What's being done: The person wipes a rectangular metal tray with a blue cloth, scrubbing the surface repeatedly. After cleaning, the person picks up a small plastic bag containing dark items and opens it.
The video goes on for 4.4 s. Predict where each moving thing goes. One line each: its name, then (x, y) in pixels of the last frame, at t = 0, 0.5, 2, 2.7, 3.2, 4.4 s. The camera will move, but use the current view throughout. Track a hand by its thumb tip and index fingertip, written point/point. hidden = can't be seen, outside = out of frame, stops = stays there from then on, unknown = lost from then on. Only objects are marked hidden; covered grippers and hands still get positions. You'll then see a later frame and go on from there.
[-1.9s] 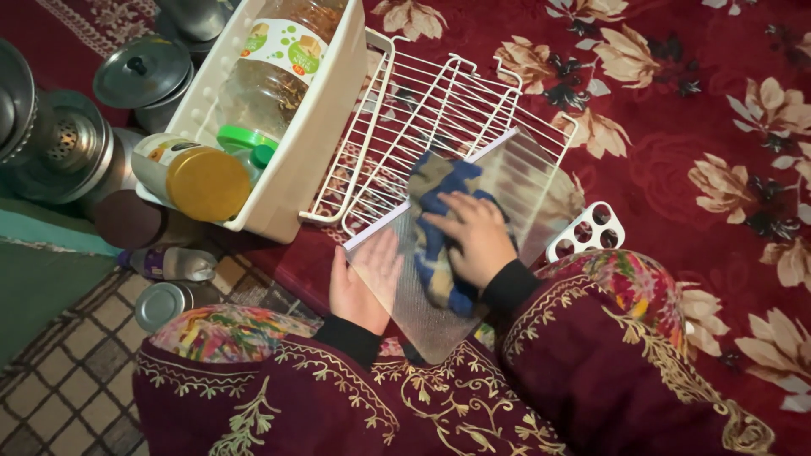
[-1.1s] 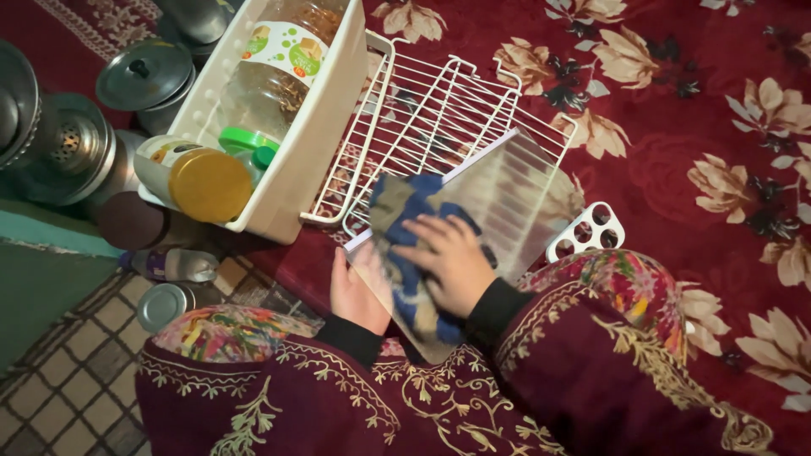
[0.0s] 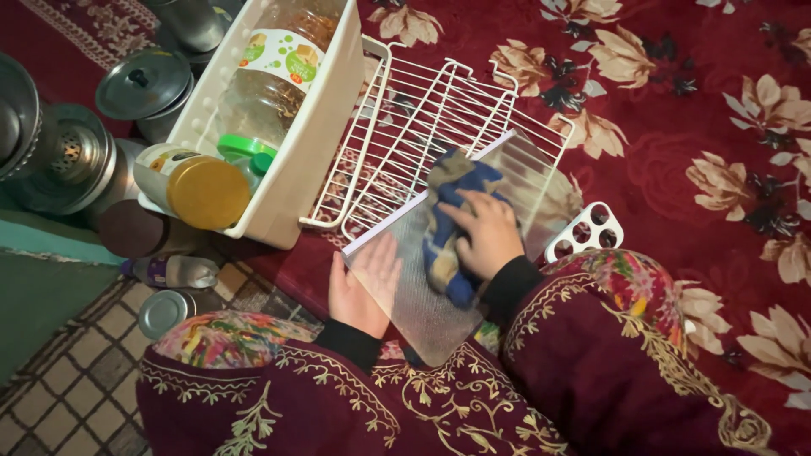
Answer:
blue and beige cloth: (461, 225) (456, 228) (447, 246) (481, 206) (468, 202) (483, 192)
right hand: (464, 239)/(439, 206) (456, 239)/(450, 201) (456, 260)/(435, 231) (490, 206)/(470, 198) (474, 208)/(457, 191) (467, 198)/(478, 159)

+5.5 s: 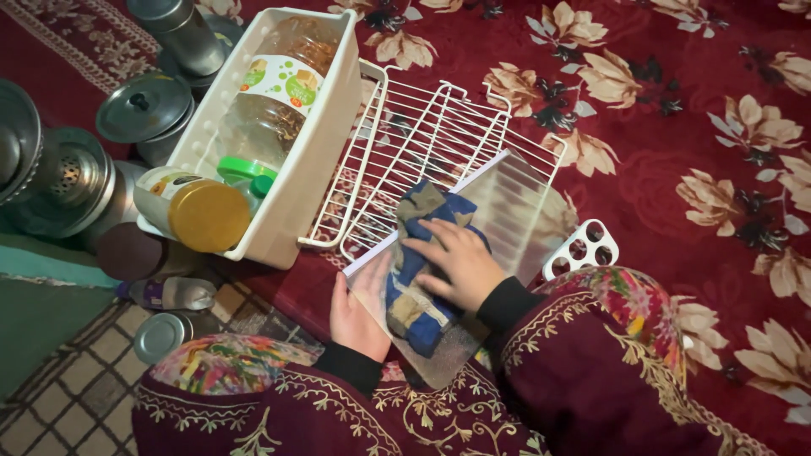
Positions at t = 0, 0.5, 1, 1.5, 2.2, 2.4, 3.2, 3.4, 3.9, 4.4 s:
blue and beige cloth: (431, 263) (423, 272) (442, 253) (459, 239) (449, 248) (408, 277) (433, 254) (457, 239) (447, 241) (416, 270)
right hand: (418, 274)/(407, 236) (411, 280)/(402, 244) (439, 258)/(425, 229) (461, 248)/(439, 215) (449, 255)/(421, 225) (415, 293)/(375, 270) (437, 260)/(408, 232) (457, 247)/(437, 215) (452, 247)/(430, 217) (415, 278)/(392, 251)

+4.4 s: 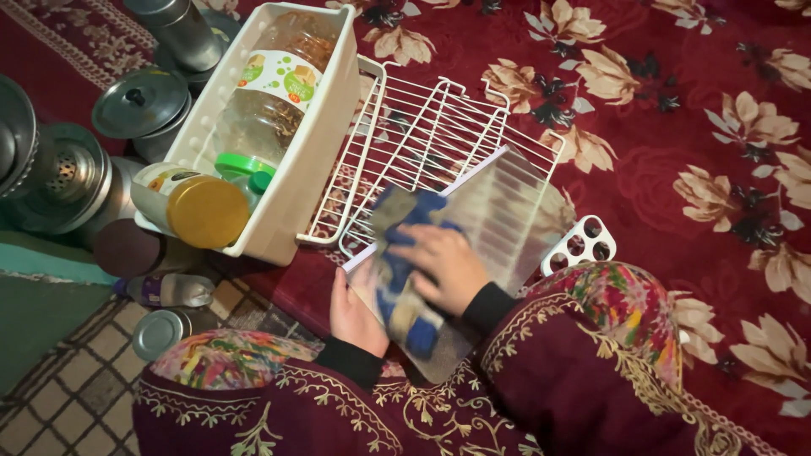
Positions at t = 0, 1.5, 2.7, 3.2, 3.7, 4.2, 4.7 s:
blue and beige cloth: (413, 266) (472, 259) (467, 237) (469, 236) (503, 216) stops
left hand: (341, 267)/(377, 248) (333, 267)/(372, 253) (342, 298)/(363, 289) (320, 365)/(343, 354) (286, 377)/(314, 366) (321, 346)/(354, 333) (343, 288)/(386, 274)
right hand: (412, 274)/(389, 248) (451, 273)/(473, 237) (462, 254)/(463, 207) (464, 251)/(464, 208) (492, 231)/(498, 190) (485, 214)/(489, 178) (490, 218)/(497, 182)

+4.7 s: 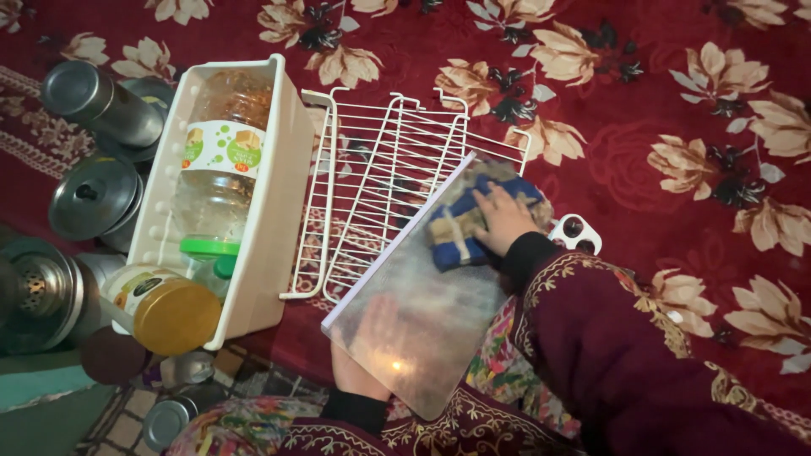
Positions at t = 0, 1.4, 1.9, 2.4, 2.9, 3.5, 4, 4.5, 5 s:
blue and beige cloth: (485, 220) (455, 254) (453, 268) (456, 267) (486, 249) (490, 245) (481, 247) (454, 273) (445, 293)
left hand: (338, 343)/(378, 319) (339, 315)/(383, 290) stops
right hand: (473, 230)/(474, 191) (456, 259)/(432, 216) (449, 266)/(425, 227) (454, 271)/(435, 223) (471, 246)/(471, 203) (473, 245)/(474, 199) (468, 240)/(467, 198) (448, 262)/(428, 220) (444, 277)/(417, 238)

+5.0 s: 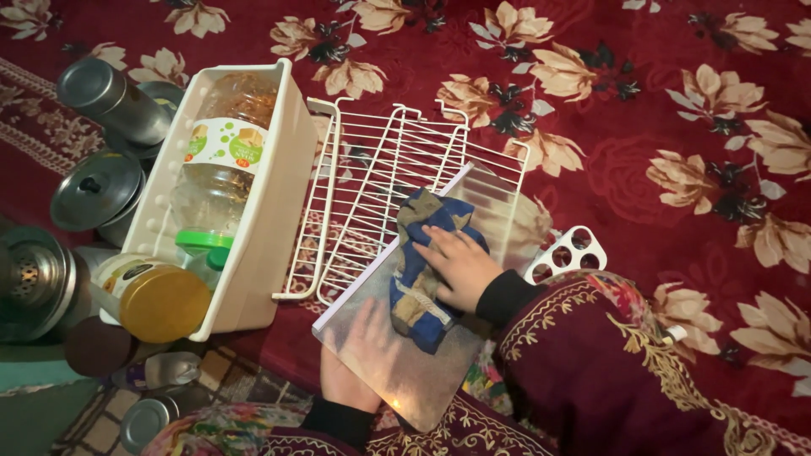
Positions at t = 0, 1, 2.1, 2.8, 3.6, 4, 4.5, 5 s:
translucent rectangular tray with white edge: (423, 296) (422, 299) (373, 320) (411, 308) (404, 319) (489, 318) (472, 346) (457, 341)
blue and beige cloth: (432, 267) (495, 241) (592, 370) stops
left hand: (331, 322)/(375, 297) (324, 328)/(358, 297) (219, 419)/(270, 353) (240, 439)/(292, 355) outside/(304, 369) outside/(439, 405) outside (333, 358)/(351, 300)
right hand: (440, 286)/(414, 244) (482, 238)/(494, 198) (444, 318)/(423, 296) (482, 306)/(458, 280) (556, 248)/(526, 230) (575, 231)/(487, 234) (545, 297)/(501, 252) (532, 327)/(475, 275)

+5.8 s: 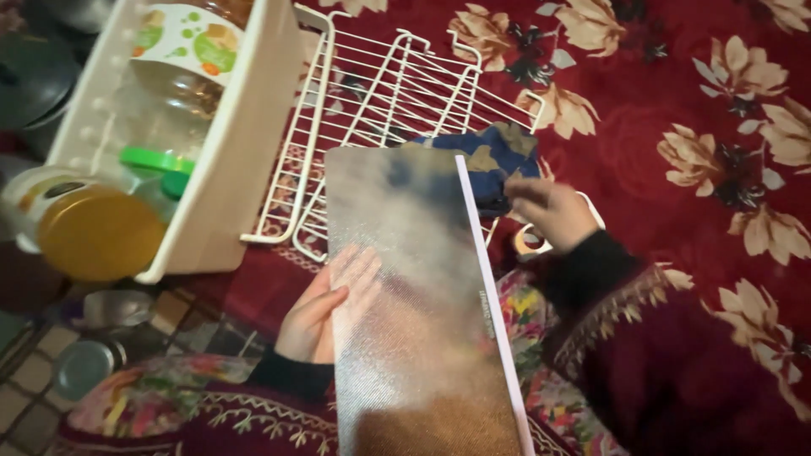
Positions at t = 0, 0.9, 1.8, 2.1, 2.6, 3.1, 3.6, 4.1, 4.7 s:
translucent rectangular tray with white edge: (424, 317) (418, 283) (418, 280) (420, 289) (420, 293) (422, 294) stops
blue and beige cloth: (475, 165) (490, 188) (485, 210) (482, 210) (481, 210) (485, 209) (489, 206) (479, 206) (478, 212)
left hand: (346, 288)/(351, 247) (360, 286)/(359, 236) (369, 290)/(365, 231) (372, 291)/(366, 235) stops
right hand: (508, 207)/(503, 187) (459, 228)/(455, 215) (408, 247)/(411, 240) (395, 248)/(400, 245) (391, 248)/(396, 245) (397, 239)/(402, 238) (410, 227)/(410, 229) (418, 248)/(421, 216) (427, 248)/(436, 239)

